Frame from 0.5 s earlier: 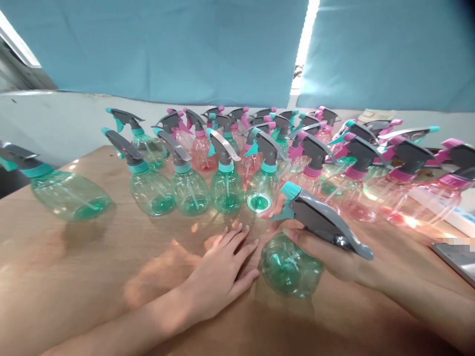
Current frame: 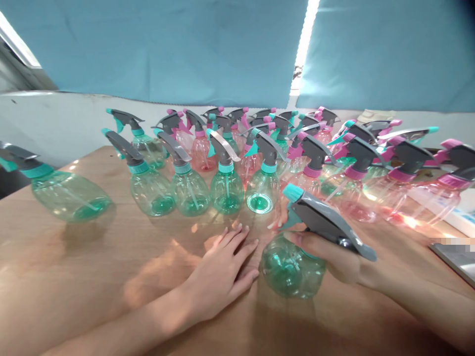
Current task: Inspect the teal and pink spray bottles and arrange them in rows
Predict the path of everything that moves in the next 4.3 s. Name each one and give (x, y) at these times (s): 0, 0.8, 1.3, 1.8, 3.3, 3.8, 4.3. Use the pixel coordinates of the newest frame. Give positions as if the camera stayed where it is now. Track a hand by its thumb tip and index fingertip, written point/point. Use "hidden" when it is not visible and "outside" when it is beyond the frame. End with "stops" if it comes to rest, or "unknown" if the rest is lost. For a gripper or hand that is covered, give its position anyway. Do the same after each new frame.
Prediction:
right hand: (285, 235)/(284, 241) (286, 233)/(272, 215) (286, 233)/(268, 216) (288, 233)/(268, 216) unknown

